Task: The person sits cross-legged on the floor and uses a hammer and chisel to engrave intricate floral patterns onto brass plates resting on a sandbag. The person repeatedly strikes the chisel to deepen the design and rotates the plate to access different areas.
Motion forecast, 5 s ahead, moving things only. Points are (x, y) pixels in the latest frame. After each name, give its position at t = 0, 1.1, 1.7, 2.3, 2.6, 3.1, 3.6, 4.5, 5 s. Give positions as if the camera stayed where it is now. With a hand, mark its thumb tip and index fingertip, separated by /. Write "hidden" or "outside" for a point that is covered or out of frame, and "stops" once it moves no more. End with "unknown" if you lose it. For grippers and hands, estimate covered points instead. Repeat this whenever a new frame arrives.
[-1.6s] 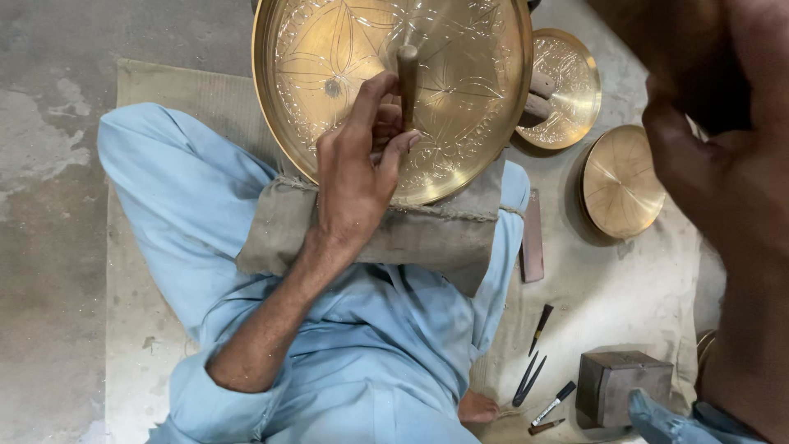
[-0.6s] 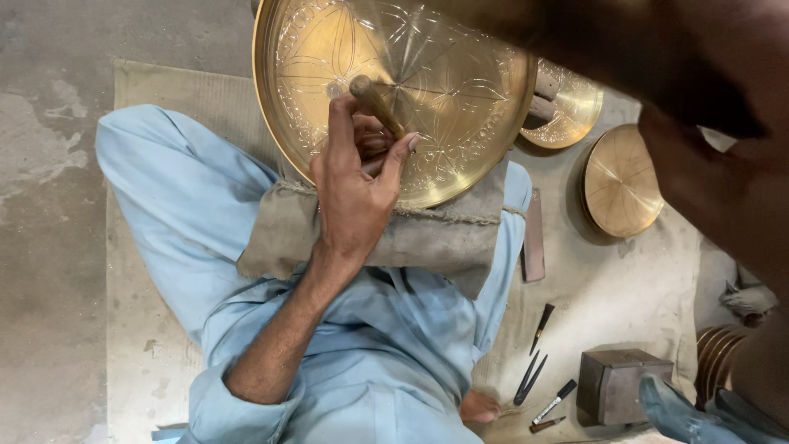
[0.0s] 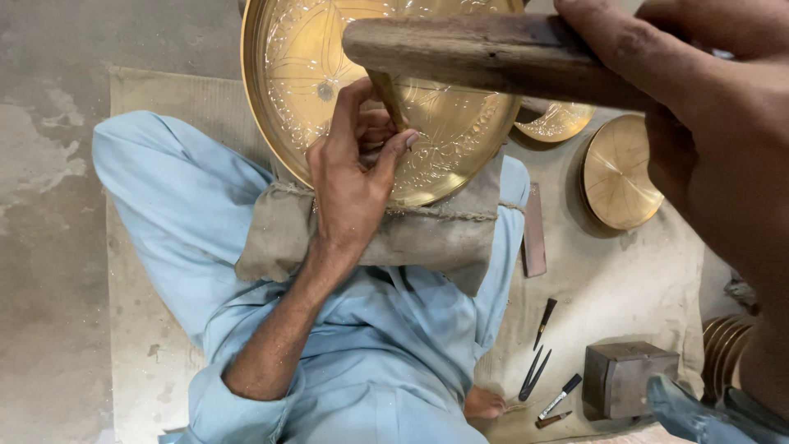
wooden mallet stick: (567, 62) (592, 179) (554, 250) (605, 237) (670, 187) (640, 201) (582, 261) (563, 230) (545, 252)
engraving chisel: (390, 101) (482, 150) (485, 193) (485, 168) (484, 142) (484, 144) (479, 158) (487, 164) (482, 196)
left hand: (412, 132)/(382, 84) (444, 162)/(491, 135) (453, 171)/(495, 171) (444, 156)/(483, 146) (441, 160)/(480, 126) (436, 163)/(476, 128) (436, 163)/(480, 135) (448, 161)/(493, 140) (453, 176)/(489, 179)
right hand: (641, 81)/(603, 2) (576, 235)/(614, 199) (518, 261)/(544, 256) (537, 254)/(576, 242) (572, 232)/(636, 193) (574, 238)/(638, 197) (552, 249)/(597, 229) (553, 269)/(595, 233) (525, 277)/(558, 258)

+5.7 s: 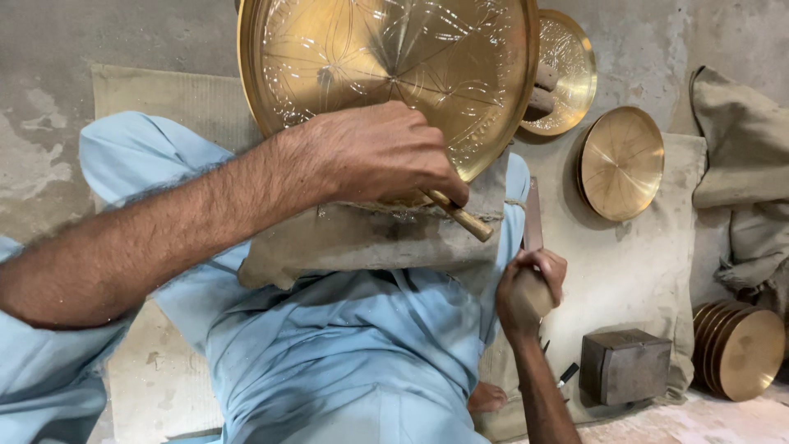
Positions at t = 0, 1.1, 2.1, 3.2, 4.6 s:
wooden mallet stick: (531, 290) (631, 86) (619, 175) (629, 183) (545, 244)
engraving chisel: (456, 213) (398, 96) (461, 140) (454, 137) (471, 161)
left hand: (425, 181)/(461, 191) (400, 141)/(391, 78) (418, 156)/(462, 119) (412, 146)/(451, 115) (429, 142)/(479, 135)
right hand: (510, 258)/(536, 256) (621, 138)/(651, 60) (578, 221)/(635, 179) (563, 223)/(607, 179) (490, 278)/(526, 262)

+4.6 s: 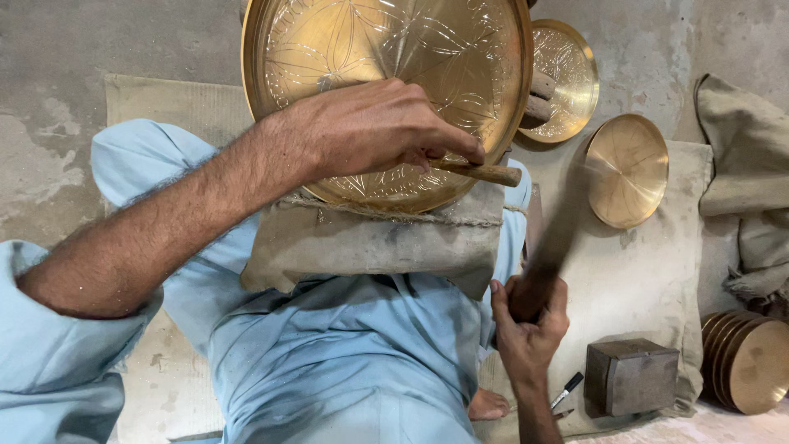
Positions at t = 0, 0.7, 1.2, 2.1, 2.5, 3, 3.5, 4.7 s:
wooden mallet stick: (549, 253) (547, 255) (528, 276) (641, 95) (549, 89) (543, 85) (551, 55) (542, 180)
engraving chisel: (475, 170) (468, 168) (465, 169) (413, 94) (377, 98) (371, 95) (369, 93) (458, 140)
left hand: (434, 152)/(482, 146) (430, 150)/(477, 144) (423, 150)/(474, 144) (395, 135)/(404, 81) (389, 133)/(366, 78) (387, 138)/(361, 82) (388, 133)/(358, 75) (409, 145)/(450, 119)
right hand: (495, 287)/(529, 271) (492, 286)/(521, 275) (501, 282)/(534, 272) (614, 155)/(661, 86) (604, 119)/(594, 19) (605, 123)/(568, 31) (608, 90)/outside (549, 229)/(577, 186)

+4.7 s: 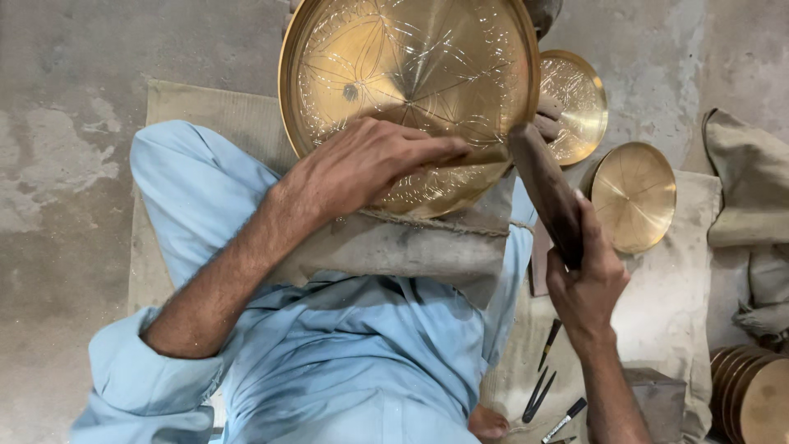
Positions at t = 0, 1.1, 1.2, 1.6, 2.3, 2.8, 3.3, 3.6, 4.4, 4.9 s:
wooden mallet stick: (552, 197) (529, 65) (504, 54) (497, 46) (480, 46) (495, 67) (502, 72) (504, 65) (491, 63) (488, 70)
engraving chisel: (471, 157) (305, 90) (303, 91) (304, 93) (316, 99) (324, 103) (328, 106) (326, 106) (329, 118) (338, 121)
left hand: (424, 159)/(464, 136) (338, 125)/(300, 83) (336, 124)/(300, 83) (333, 124)/(302, 86) (342, 133)/(309, 92) (348, 137)/(316, 96) (346, 140)/(318, 97) (348, 142)/(322, 103) (352, 149)/(321, 113) (357, 152)/(328, 117)
right hand: (558, 245)/(586, 205) (519, 146)/(558, 47) (515, 127)/(528, 19) (505, 75)/outside (499, 75)/(431, 0) (509, 87)/(448, 6) (509, 90)/(458, 18) (514, 89)/(457, 25) (514, 92)/(469, 13) (512, 101)/(473, 20)

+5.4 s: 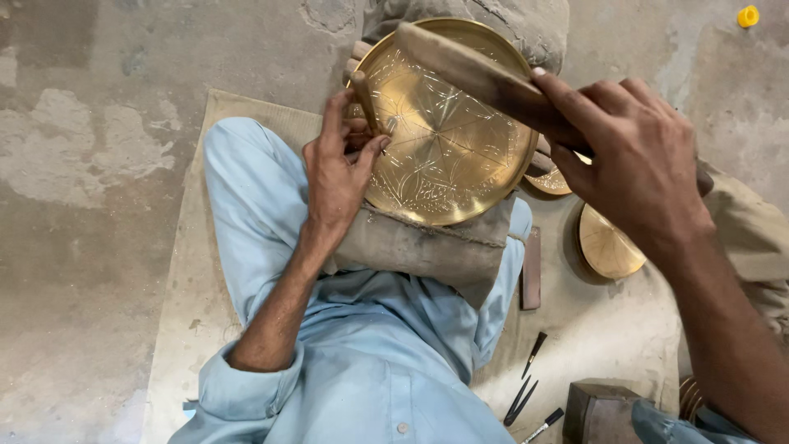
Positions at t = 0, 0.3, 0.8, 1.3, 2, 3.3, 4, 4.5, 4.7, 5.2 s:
wooden mallet stick: (536, 109) (530, 109) (524, 62) (501, 63) (535, 91) (521, 175) (531, 199) (565, 192) (535, 184) (543, 138)
engraving chisel: (366, 104) (372, 103) (364, 107) (361, 105) (369, 109) (443, 147) (441, 144) (443, 156) (442, 148) (428, 133)
left hand: (381, 134)/(361, 90) (383, 133)/(364, 90) (384, 135)/(357, 103) (385, 133)/(357, 101) (388, 137)/(366, 97) (411, 164)/(445, 127) (412, 161)/(442, 130) (410, 164)/(448, 137) (409, 162)/(442, 130) (405, 154)/(427, 113)
right hand: (556, 145)/(544, 78) (551, 146)/(532, 85) (548, 101)/(529, 30) (525, 93)/(490, 20) (544, 115)/(501, 51) (540, 217)/(556, 169) (539, 241)/(559, 193) (541, 223)/(583, 182) (538, 218)/(568, 175) (541, 182)/(570, 130)

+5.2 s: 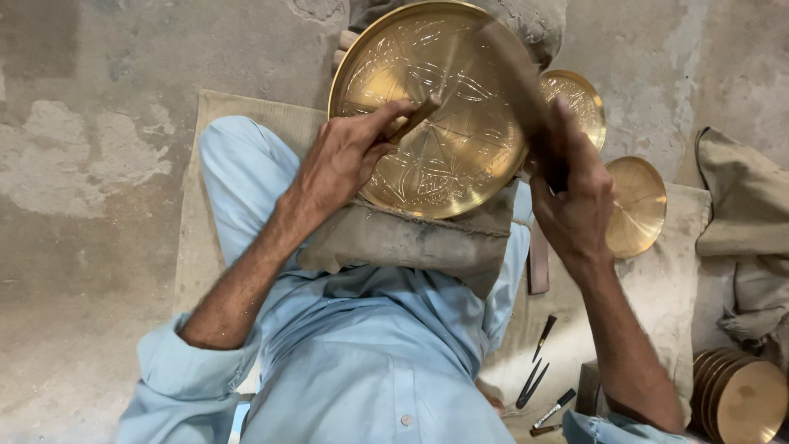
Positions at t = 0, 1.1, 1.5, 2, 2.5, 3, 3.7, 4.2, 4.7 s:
wooden mallet stick: (536, 117) (525, 136) (536, 130) (529, 110) (522, 96) (517, 101) (504, 103) (538, 119) (529, 108)
engraving chisel: (415, 120) (413, 119) (415, 123) (389, 115) (360, 121) (364, 127) (381, 123) (379, 116) (392, 121)
left hand: (394, 143)/(413, 99) (396, 150)/(410, 105) (395, 149)/(412, 104) (382, 143)/(379, 100) (377, 145)/(357, 115) (378, 147)/(350, 108) (390, 154)/(373, 108) (388, 148)/(368, 101) (392, 150)/(383, 104)
right hand: (536, 163)/(563, 107) (533, 168)/(528, 109) (550, 170)/(551, 107) (544, 121)/(517, 64) (514, 121)/(473, 46) (501, 124)/(454, 45) (532, 132)/(503, 73) (541, 142)/(509, 84) (546, 115)/(513, 58)

